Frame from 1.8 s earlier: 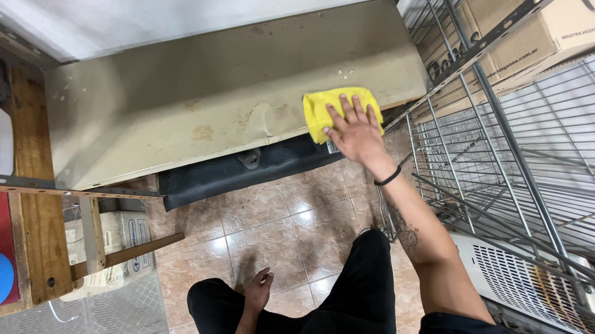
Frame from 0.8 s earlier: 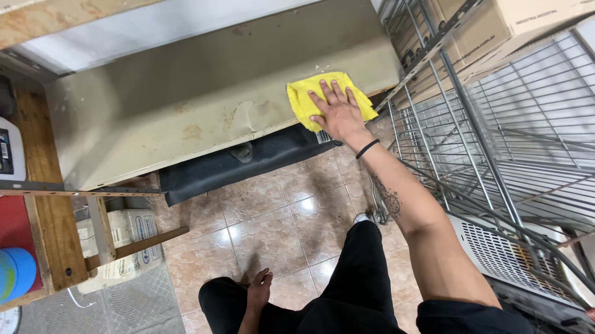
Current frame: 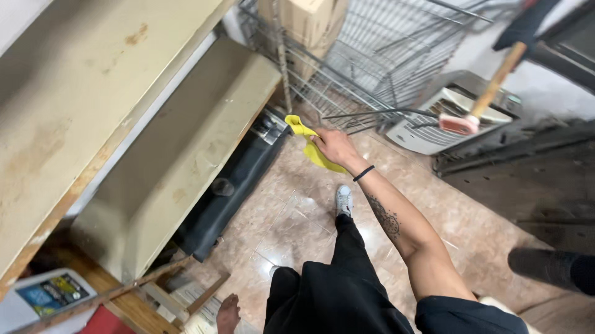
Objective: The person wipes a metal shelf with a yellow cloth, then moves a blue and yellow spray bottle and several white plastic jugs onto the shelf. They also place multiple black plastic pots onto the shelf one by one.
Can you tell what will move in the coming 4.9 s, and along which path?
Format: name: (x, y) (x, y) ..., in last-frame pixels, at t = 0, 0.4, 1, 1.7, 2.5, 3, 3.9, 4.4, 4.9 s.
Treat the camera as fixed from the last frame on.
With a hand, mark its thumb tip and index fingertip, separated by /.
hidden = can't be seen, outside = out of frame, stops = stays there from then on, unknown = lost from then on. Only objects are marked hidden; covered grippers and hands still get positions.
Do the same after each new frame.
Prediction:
yellow cloth: (313, 146) (408, 141) (473, 101) (495, 69) (488, 84) (488, 84) hidden hidden hidden
left hand: (237, 292)/(237, 290) (243, 269)/(240, 268) (271, 253)/(272, 253) (281, 246)/(280, 245) (282, 275)/(282, 272) (256, 326)/(253, 322) outside outside outside
right hand: (312, 137)/(312, 136) (416, 130)/(411, 129) (458, 99)/(475, 85) (461, 83)/(487, 64) (369, 106)/(372, 80) (252, 214)/(241, 191) outside outside outside

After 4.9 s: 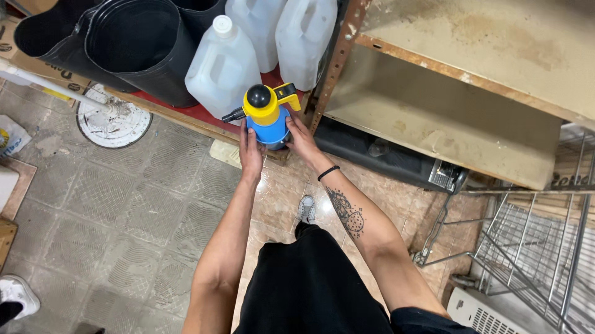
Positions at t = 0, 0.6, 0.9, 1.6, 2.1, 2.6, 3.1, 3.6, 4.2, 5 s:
blue and yellow spray bottle: (267, 119) (321, 155) (365, 149) (383, 100) (379, 96) (385, 93) stops
white plastic jug: (223, 71) (223, 71) (223, 71) (223, 71) (223, 71) (223, 71) (223, 71) (223, 71) (221, 70) (244, 124)
left hand: (251, 129)/(243, 118) (300, 152)/(298, 137) (339, 146)/(338, 131) (363, 99)/(355, 89) (363, 96)/(355, 84) (314, 135)/(309, 125) (201, 148)/(202, 134) (174, 121)/(174, 109) (175, 79)/(187, 73) (215, 146)/(218, 131)
right hand: (281, 112)/(291, 114) (339, 160)/(342, 155) (381, 156)/(379, 151) (397, 105)/(391, 104) (394, 99)/(389, 101) (372, 134)/(371, 128) (298, 155)/(298, 142) (250, 137)/(256, 123) (237, 93)/(251, 84) (273, 146)/(276, 128)

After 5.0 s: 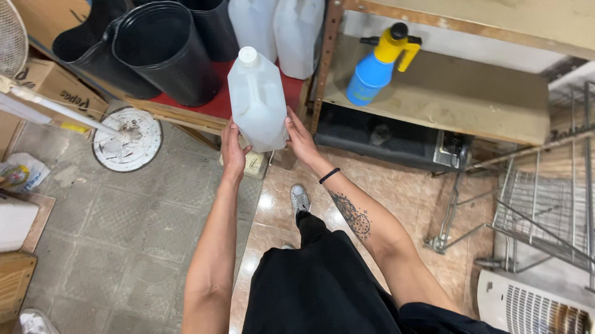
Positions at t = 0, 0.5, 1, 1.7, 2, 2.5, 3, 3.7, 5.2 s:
white plastic jug: (258, 102) (341, 133) (412, 126) (434, 87) (433, 85) (435, 79) stops
white plastic jug: (298, 35) (298, 35) (298, 35) (298, 35) (298, 35) (298, 35) (298, 35) (298, 35) (290, 45)
left hand: (234, 124)/(234, 114) (318, 152)/(313, 138) (388, 139)/(381, 127) (412, 93)/(403, 87) (412, 85)/(402, 80) (380, 124)/(376, 120) (303, 145)/(308, 140) (263, 105)/(268, 98) (271, 71)/(268, 63)
right hand: (285, 117)/(286, 105) (369, 153)/(367, 142) (434, 150)/(431, 142) (455, 102)/(451, 98) (454, 92)/(450, 90) (413, 138)/(412, 133) (350, 154)/(348, 144) (312, 119)/(317, 105) (304, 69)/(316, 57)

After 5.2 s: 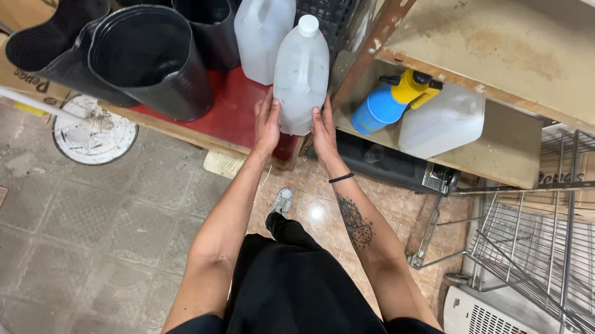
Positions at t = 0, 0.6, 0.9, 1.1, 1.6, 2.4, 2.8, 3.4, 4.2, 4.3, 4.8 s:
white plastic jug: (301, 79) (328, 173) (377, 191) (432, 199) (507, 179) (511, 150) stops
white plastic jug: (263, 39) (263, 39) (263, 39) (263, 39) (263, 39) (263, 39) (263, 39) (263, 39) (263, 39) (263, 39) (272, 23)
left hand: (275, 100)/(271, 88) (303, 191)/(297, 173) (349, 205)/(344, 187) (401, 211)/(395, 193) (473, 189)/(462, 174) (491, 156)/(477, 141) (449, 178)/(438, 163) (320, 191)/(315, 173) (251, 141)/(244, 124) (246, 123)/(239, 107) (243, 53)/(237, 41)
right hand: (314, 107)/(327, 92) (346, 196)/(352, 176) (388, 214)/(394, 196) (435, 226)/(441, 209) (508, 207)/(512, 195) (518, 170)/(522, 160) (481, 188)/(480, 178) (374, 197)/(373, 181) (305, 147)/(305, 130) (301, 129)/(301, 113) (286, 62)/(298, 47)

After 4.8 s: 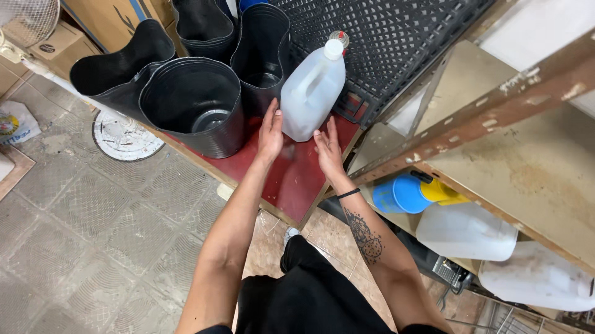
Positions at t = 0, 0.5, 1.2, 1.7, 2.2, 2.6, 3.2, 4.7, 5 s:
white plastic jug: (312, 93) (310, 99) (297, 198) (354, 266) outside outside (575, 312) stops
left hand: (278, 112)/(275, 98) (280, 113)/(281, 102) (270, 221)/(268, 207) (328, 291)/(327, 264) outside/(463, 325) outside (559, 315)/(551, 293) (366, 298)/(366, 278) (263, 294)/(260, 272)
right hand: (316, 131)/(332, 117) (320, 124)/(333, 112) (316, 233)/(323, 210) (368, 302)/(377, 280) outside outside outside (428, 313)/(432, 292) (345, 300)/(347, 275)

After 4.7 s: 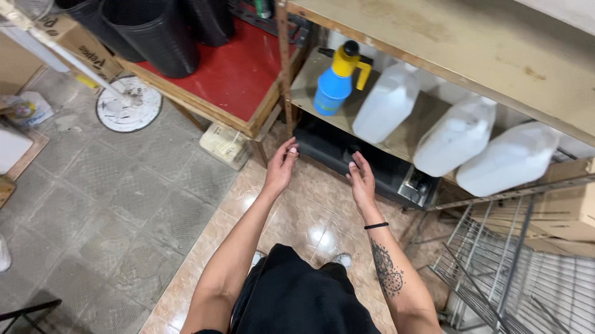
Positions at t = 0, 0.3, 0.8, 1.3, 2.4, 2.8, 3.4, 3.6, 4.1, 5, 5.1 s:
black plastic pot: (153, 35) (153, 35) (153, 35) (153, 35) (151, 24) (173, 34) (292, 3) outside outside outside outside
left hand: (293, 149)/(295, 137) (206, 147)/(206, 136) (151, 129)/(152, 123) (133, 66)/(138, 67) (127, 62)/(136, 60) (155, 81)/(143, 62) (244, 35)/outside (275, 6)/outside outside (257, 58)/(248, 28) (244, 70)/(235, 42)
right hand: (351, 163)/(357, 151) (274, 150)/(279, 137) (224, 118)/(229, 112) (213, 56)/(215, 57) (193, 36)/(199, 29) (210, 68)/(221, 42) (328, 59)/(352, 27) (359, 40)/(390, 10) outside (316, 58)/(333, 31) (302, 70)/(316, 44)

